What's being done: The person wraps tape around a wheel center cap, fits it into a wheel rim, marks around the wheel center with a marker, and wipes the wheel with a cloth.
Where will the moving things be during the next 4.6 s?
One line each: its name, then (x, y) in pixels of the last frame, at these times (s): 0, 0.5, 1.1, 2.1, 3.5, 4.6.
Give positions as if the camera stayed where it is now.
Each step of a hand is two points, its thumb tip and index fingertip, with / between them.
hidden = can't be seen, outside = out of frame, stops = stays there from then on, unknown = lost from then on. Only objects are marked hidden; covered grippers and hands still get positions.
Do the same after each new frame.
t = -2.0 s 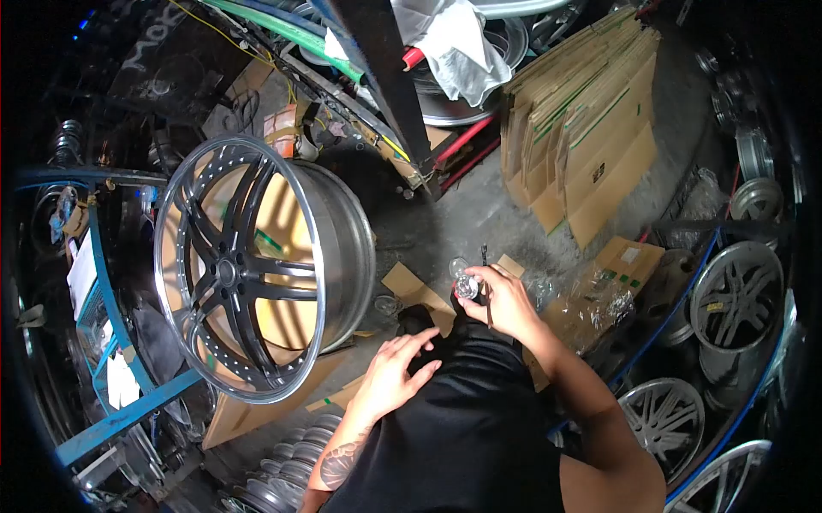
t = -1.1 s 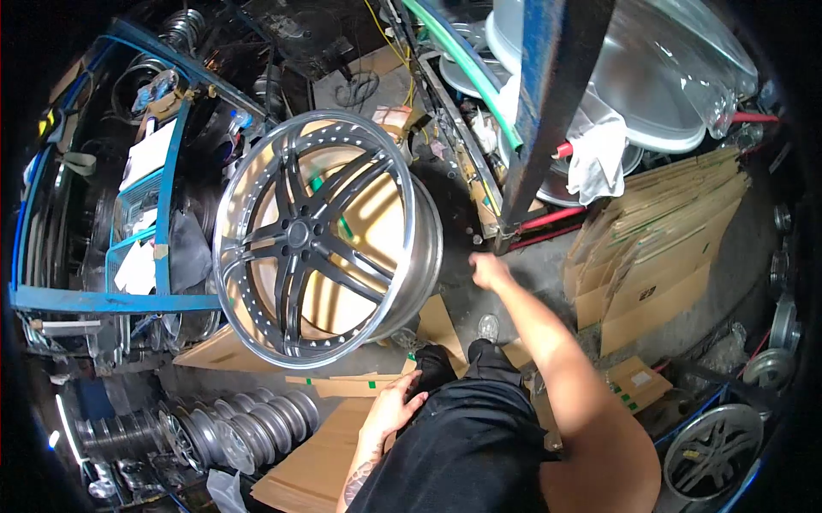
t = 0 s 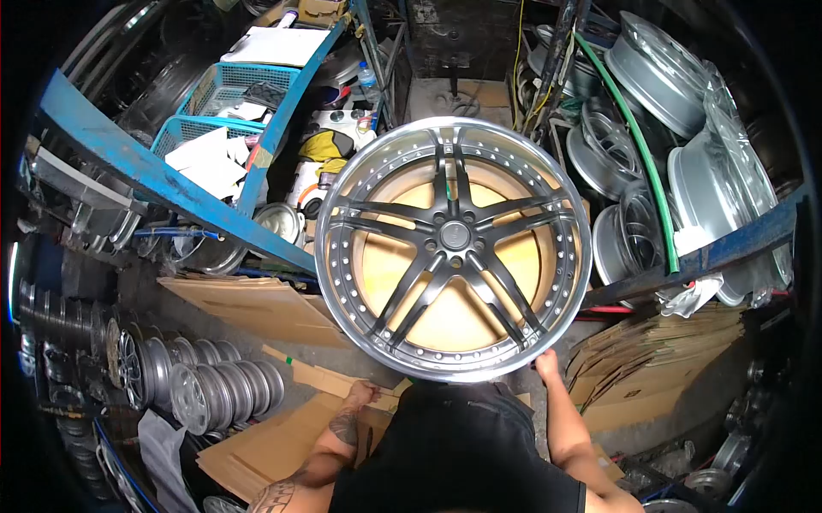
left hand: (379, 389)/(382, 385) (375, 328)/(381, 331) (352, 307)/(364, 303) (406, 250)/(413, 248) (385, 256)/(398, 255) (377, 165)/(386, 155)
right hand: (536, 350)/(530, 352) (513, 351)/(515, 351) (550, 329)/(545, 324) (538, 302)/(535, 293) (506, 242)/(502, 235) (545, 271)/(550, 261)

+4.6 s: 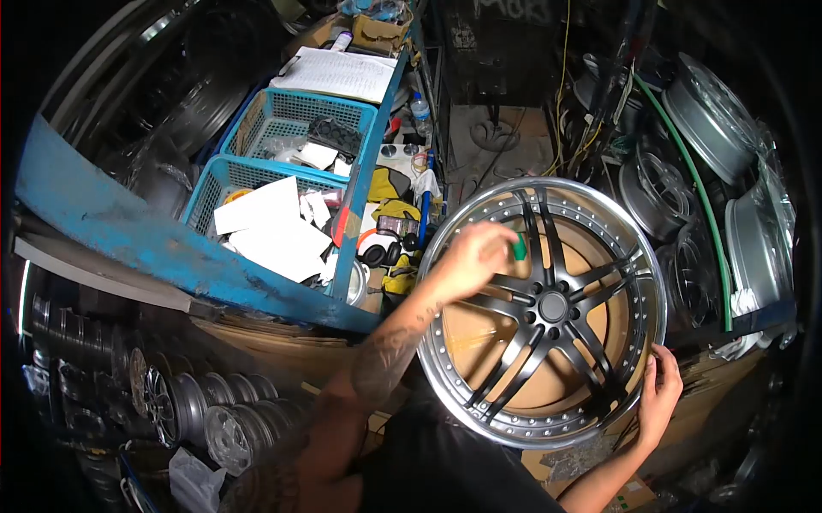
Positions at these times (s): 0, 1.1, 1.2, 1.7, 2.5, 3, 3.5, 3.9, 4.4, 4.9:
round dark wheel center cap: (552, 307) (552, 307) (552, 307) (552, 307) (552, 307) (549, 305) (549, 304) (566, 302) (581, 403) (586, 410)
roll of yellowish masking tape: hidden hidden hidden hidden (459, 121) (496, 243) (506, 326) (524, 327) (608, 364) (625, 374)
left hand: (503, 250)/(511, 238) (425, 173)/(422, 163) (426, 170)/(424, 159) (423, 174)/(420, 162) (468, 130)/(455, 124) (499, 270)/(495, 261) (507, 352)/(503, 340) (527, 351)/(527, 338) (579, 382)/(598, 370) (612, 416)/(617, 392)
right hand: (654, 360)/(655, 349) (502, 483)/(508, 489) (499, 481)/(504, 488) (504, 479)/(508, 487) (694, 376)/(697, 368) (549, 326)/(560, 290) (550, 324)/(558, 293) (566, 325)/(576, 288) (592, 426)/(624, 384) (625, 403)/(626, 391)

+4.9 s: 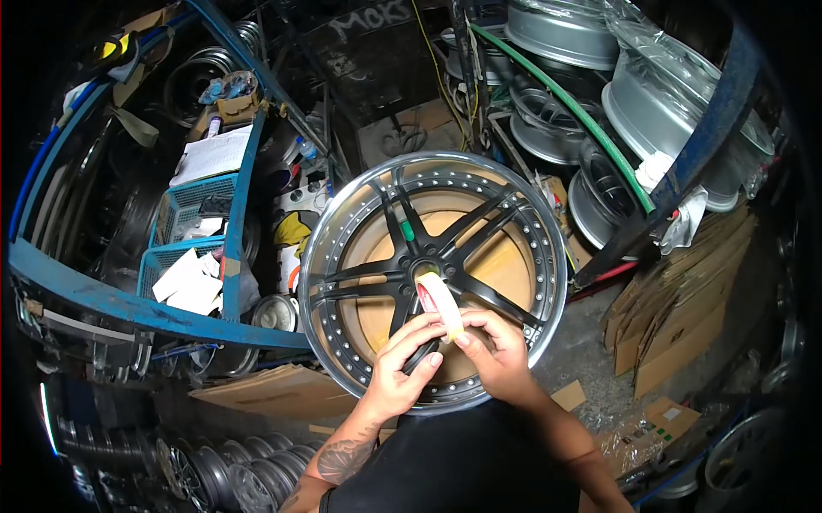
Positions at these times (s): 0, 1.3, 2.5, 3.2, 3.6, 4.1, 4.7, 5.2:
round dark wheel center cap: (419, 357) (400, 352) (359, 372) (383, 363) (391, 365) (384, 367) (376, 357) (381, 355)
roll of yellowish masking tape: (439, 307) (440, 362) (391, 382) (416, 377) (422, 388) (416, 385) (414, 367) (414, 378)
left hand: (441, 356)/(444, 329) (426, 349)/(424, 335) (378, 363)/(372, 353) (407, 356)/(402, 344) (417, 367)/(413, 354) (409, 366)/(405, 354) (401, 347)/(394, 334) (411, 354)/(406, 344)
right hand: (455, 338)/(453, 325) (447, 368)/(460, 347) (456, 268)/(452, 253) (481, 297)/(468, 283) (469, 288)/(474, 263) (462, 296)/(467, 265) (438, 358)/(428, 341) (447, 367)/(450, 361)

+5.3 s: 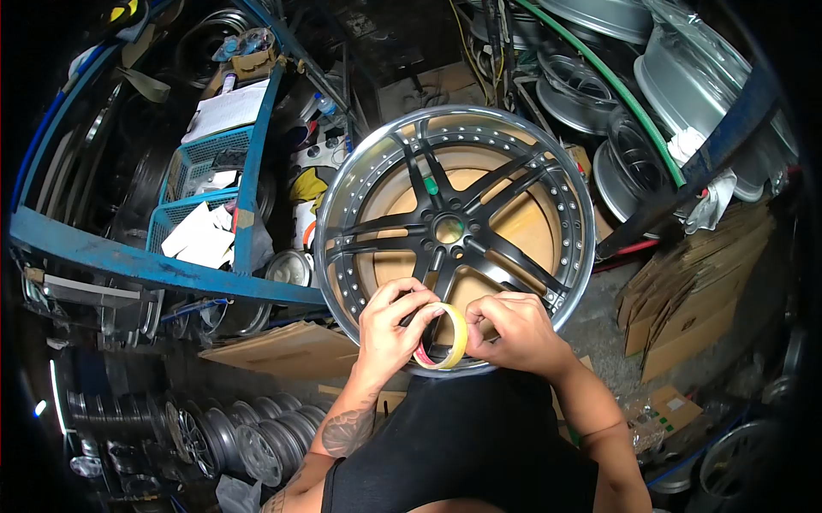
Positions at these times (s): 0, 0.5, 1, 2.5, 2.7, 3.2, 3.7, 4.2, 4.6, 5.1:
round dark wheel center cap: (406, 312) (411, 303) (419, 295) (456, 296) (449, 292) stops
roll of yellowish masking tape: (438, 336) (449, 315) (461, 311) (496, 308) (510, 296) (506, 320) (498, 322) (496, 325) (496, 331) (490, 330)
left hand: (439, 310)/(433, 297) (434, 293)/(429, 281) (446, 288)/(439, 275) (456, 309)/(459, 272) (427, 289)/(451, 261) (448, 325)/(438, 260) (471, 327)/(438, 264) (471, 324)/(437, 263) (465, 316)/(438, 262) (459, 317)/(431, 264)
right hand: (473, 327)/(477, 320) (465, 324)/(461, 304) (478, 314)/(470, 305) (491, 309)/(484, 284) (506, 308)/(496, 282) (496, 325)/(496, 315) (485, 321)/(479, 308) (488, 322)/(480, 308) (482, 325)/(480, 309) (475, 327)/(474, 310)

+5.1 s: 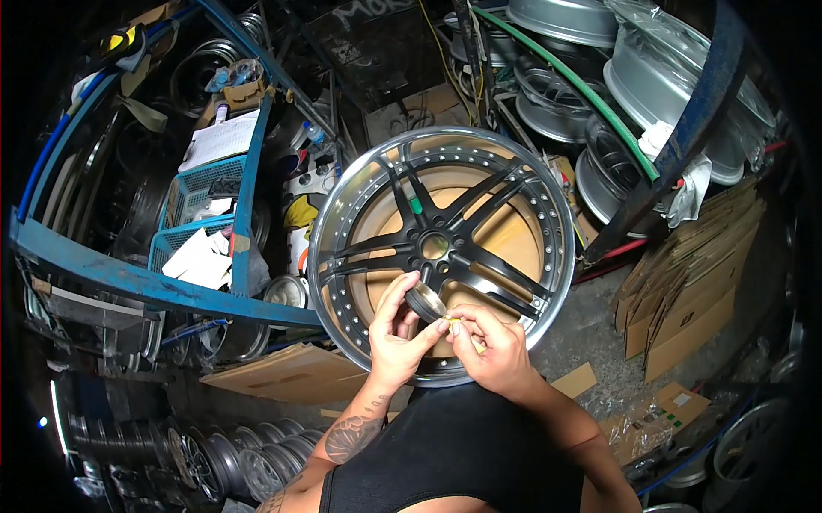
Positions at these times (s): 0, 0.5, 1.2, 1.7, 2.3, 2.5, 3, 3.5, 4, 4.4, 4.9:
round dark wheel center cap: (426, 303) (415, 297) (421, 299) (414, 297) (422, 302) (418, 298) (401, 294) (401, 298) (389, 293) (392, 295) (398, 297)
roll of yellowish masking tape: (470, 332) (461, 323) (460, 316) (459, 318) (460, 314) (458, 315) (449, 310) (445, 312) (439, 322) (444, 313) (456, 300)
left hand: (441, 323)/(412, 274) (429, 311)/(405, 269) (415, 300)/(415, 273) (413, 301)/(402, 271) (412, 299)/(414, 275) (430, 306)/(407, 270) (409, 297)/(403, 274) (408, 301)/(411, 281) (403, 301)/(392, 272) (389, 297)/(400, 277) (391, 313)/(403, 270)
right hand: (455, 330)/(454, 314) (448, 329)/(452, 286) (453, 312)/(448, 294) (453, 314)/(448, 299) (445, 311)/(442, 302) (442, 312)/(440, 302) (438, 310)/(437, 286) (434, 313)/(430, 303) (422, 326)/(422, 302) (434, 318)/(431, 290) (441, 326)/(414, 303)

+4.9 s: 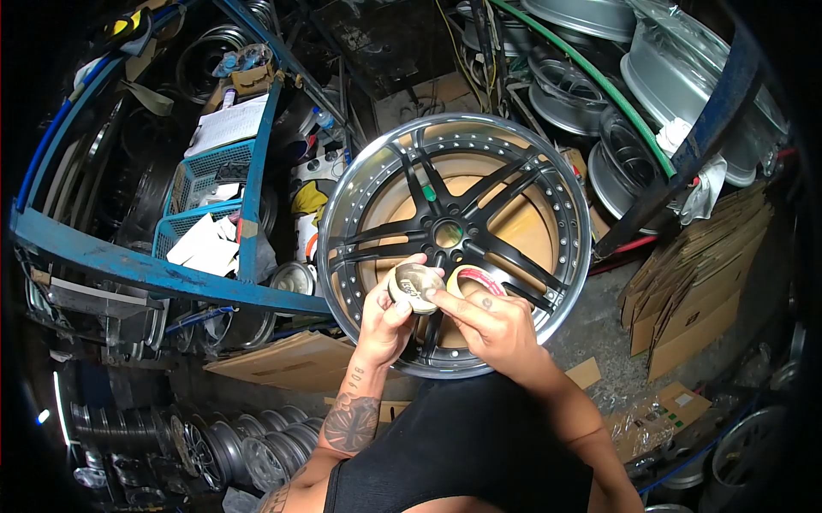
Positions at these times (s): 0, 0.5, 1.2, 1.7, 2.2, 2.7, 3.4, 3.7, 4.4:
left hand: (411, 303)/(421, 258) (412, 295)/(425, 259) (407, 282)/(408, 254) (419, 288)/(426, 265) (414, 287)/(409, 252) (417, 284)/(427, 258) (407, 285)/(413, 253) (403, 305)/(403, 250) (387, 300)/(417, 268)
right hand: (460, 316)/(434, 292) (455, 307)/(451, 282) (445, 304)/(444, 274) (450, 303)/(446, 290) (452, 293)/(450, 265) (452, 296)/(446, 284) (447, 298)/(444, 270) (450, 314)/(448, 282) (443, 316)/(445, 279)

